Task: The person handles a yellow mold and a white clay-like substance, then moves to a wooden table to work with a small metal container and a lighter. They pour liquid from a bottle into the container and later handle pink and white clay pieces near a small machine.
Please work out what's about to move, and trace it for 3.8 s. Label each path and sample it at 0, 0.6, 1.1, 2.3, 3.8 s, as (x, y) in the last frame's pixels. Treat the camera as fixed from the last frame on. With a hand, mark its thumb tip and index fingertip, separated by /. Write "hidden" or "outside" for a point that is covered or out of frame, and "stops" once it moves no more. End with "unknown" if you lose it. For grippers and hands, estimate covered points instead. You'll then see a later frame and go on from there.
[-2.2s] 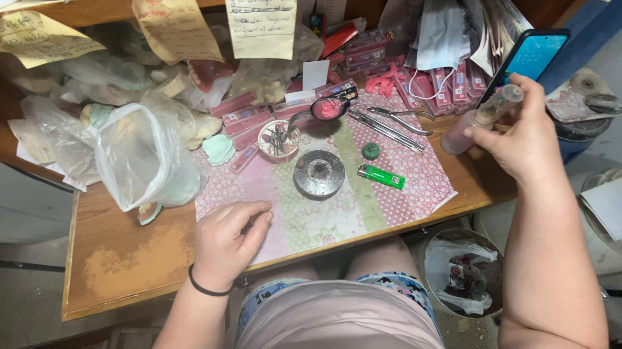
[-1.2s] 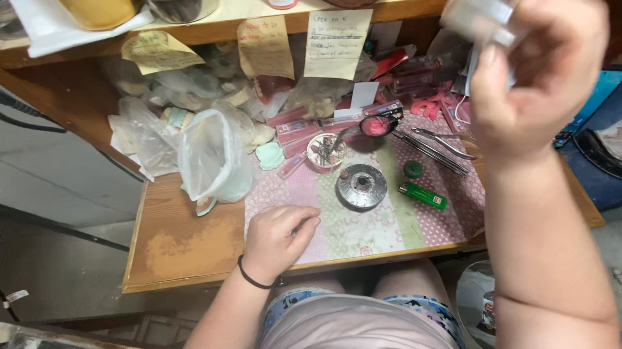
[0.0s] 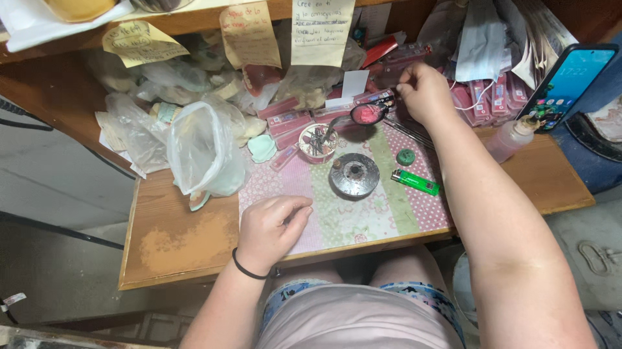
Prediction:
plastic bottle of pink liquid: (510, 139) (510, 139) (510, 139) (510, 139) (426, 166)
green lighter: (416, 182) (412, 176) (416, 165) (433, 187) hidden
round metal alcohol burner: (354, 176) (354, 176) (370, 166) stops
left hand: (307, 208)/(308, 206) (327, 217)/(330, 201) (369, 239)/(356, 183) (349, 167)/(332, 177) (346, 168)/(342, 172)
right hand: (400, 87)/(403, 81) (419, 185)/(421, 171) (414, 178)/(415, 152) (434, 185)/(431, 174) (413, 181)/(438, 161)

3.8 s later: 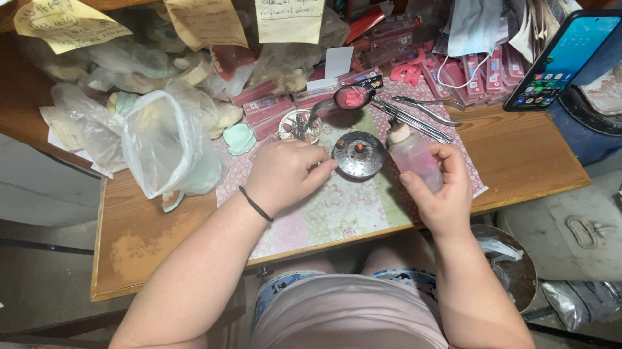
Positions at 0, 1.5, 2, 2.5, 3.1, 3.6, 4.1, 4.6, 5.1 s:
plastic bottle of pink liquid: (415, 158) (396, 169) stops
left hand: (330, 162)/(326, 166) (329, 163)/(326, 165) (334, 169)/(333, 170) (342, 192)/(340, 184) (344, 194)/(346, 181) (342, 192)/(341, 182) (344, 202)/(361, 168) stops
right hand: (402, 173)/(428, 150) (383, 186)/(408, 157) (388, 185)/(415, 156) (389, 184)/(417, 156) (389, 186)/(417, 155) (388, 184)/(414, 154) stops

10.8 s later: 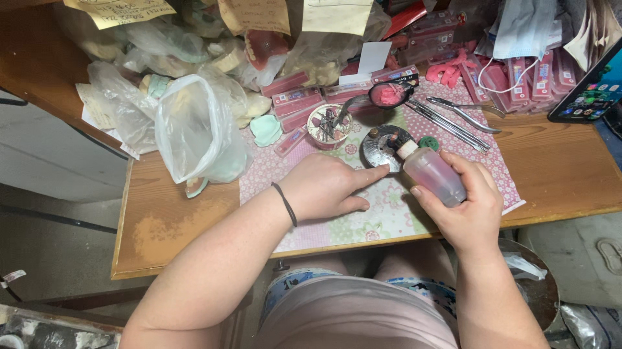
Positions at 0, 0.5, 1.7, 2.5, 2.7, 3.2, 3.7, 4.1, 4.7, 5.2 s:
plastic bottle of pink liquid: (431, 174) (431, 174) (432, 174) (432, 174) (431, 173) (431, 174) (437, 173) (555, 151) (563, 154) (550, 149)
right hand: (413, 188)/(445, 153) (412, 188)/(445, 153) (413, 187)/(445, 152) (413, 187)/(446, 153) (413, 188)/(445, 152) (413, 187)/(445, 152) (419, 189)/(453, 152) (538, 170)/(573, 136) (535, 168)/(579, 145) (524, 162)/(562, 134)

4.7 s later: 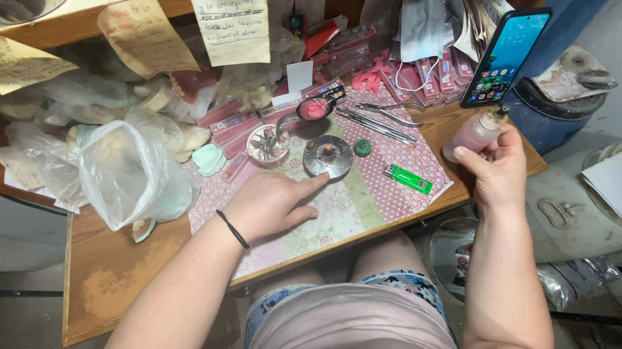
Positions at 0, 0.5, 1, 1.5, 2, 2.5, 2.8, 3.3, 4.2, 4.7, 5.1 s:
left hand: (315, 213)/(326, 177) (314, 214)/(326, 178) (316, 210)/(310, 201) (251, 230)/(245, 240) (210, 252)/(196, 231) (208, 269)/(205, 235) (237, 267)/(221, 244) (276, 265)/(263, 245) (321, 215)/(311, 209) (335, 221)/(324, 211) (376, 277)/(345, 194)
right hand: (456, 151)/(485, 126) (448, 147)/(472, 118) (448, 166)/(458, 172) (341, 198)/(360, 211) (276, 257)/(284, 210) (246, 322)/(230, 307) (315, 251)/(317, 243) (347, 204)/(345, 209) (381, 214)/(357, 215) (406, 203)/(367, 200) (405, 217)/(389, 154)

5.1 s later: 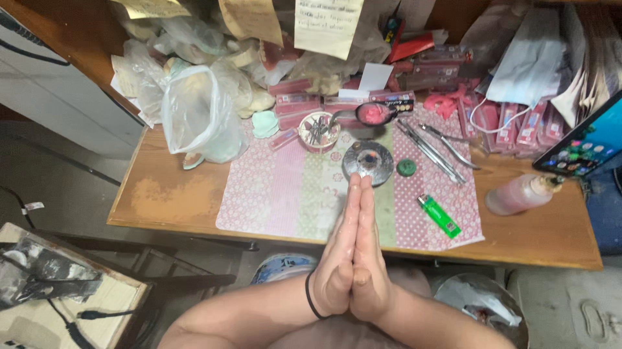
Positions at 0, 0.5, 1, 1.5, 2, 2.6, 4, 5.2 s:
left hand: (344, 266)/(355, 189) (266, 208)/(283, 163) (340, 220)/(319, 169) (354, 203)/(322, 156) (343, 204)/(314, 164) (367, 292)/(319, 254) unknown
right hand: (402, 233)/(417, 171) (426, 230)/(413, 185) (383, 231)/(383, 227) (415, 256)/(411, 251) (477, 282)/(470, 270) outside/(498, 345) outside outside

